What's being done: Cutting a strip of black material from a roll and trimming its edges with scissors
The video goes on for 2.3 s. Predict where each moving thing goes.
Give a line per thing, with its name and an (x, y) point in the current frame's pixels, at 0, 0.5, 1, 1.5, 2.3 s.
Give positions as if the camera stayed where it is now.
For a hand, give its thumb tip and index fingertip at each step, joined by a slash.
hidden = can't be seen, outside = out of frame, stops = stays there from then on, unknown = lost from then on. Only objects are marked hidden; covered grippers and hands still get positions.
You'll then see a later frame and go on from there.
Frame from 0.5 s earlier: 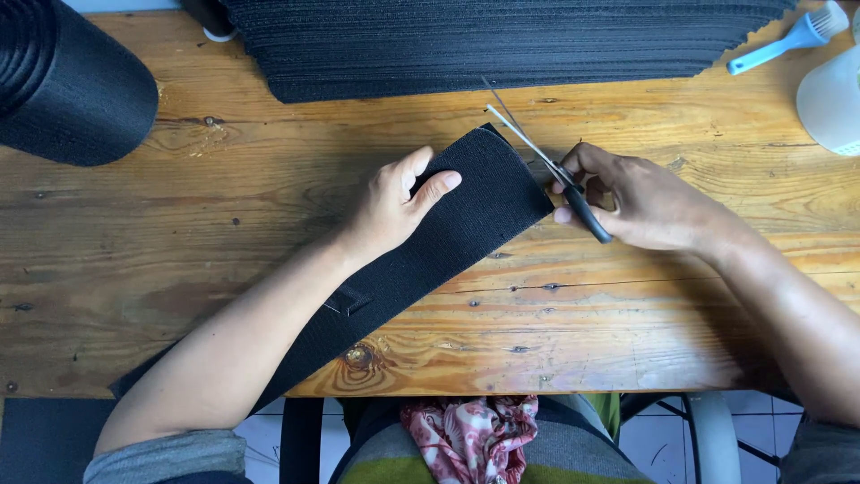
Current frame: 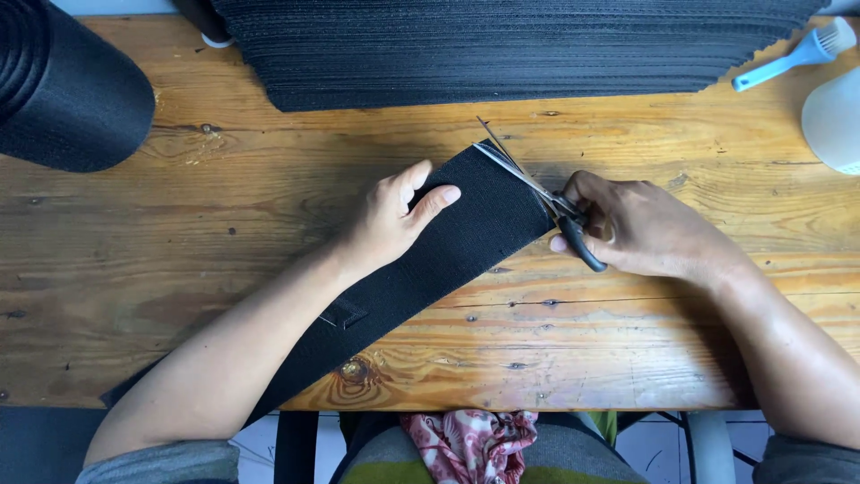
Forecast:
left hand: (453, 190)/(423, 201) (452, 192)/(417, 205) (453, 194)/(416, 206) (451, 198)/(437, 175) (451, 192)/(426, 200)

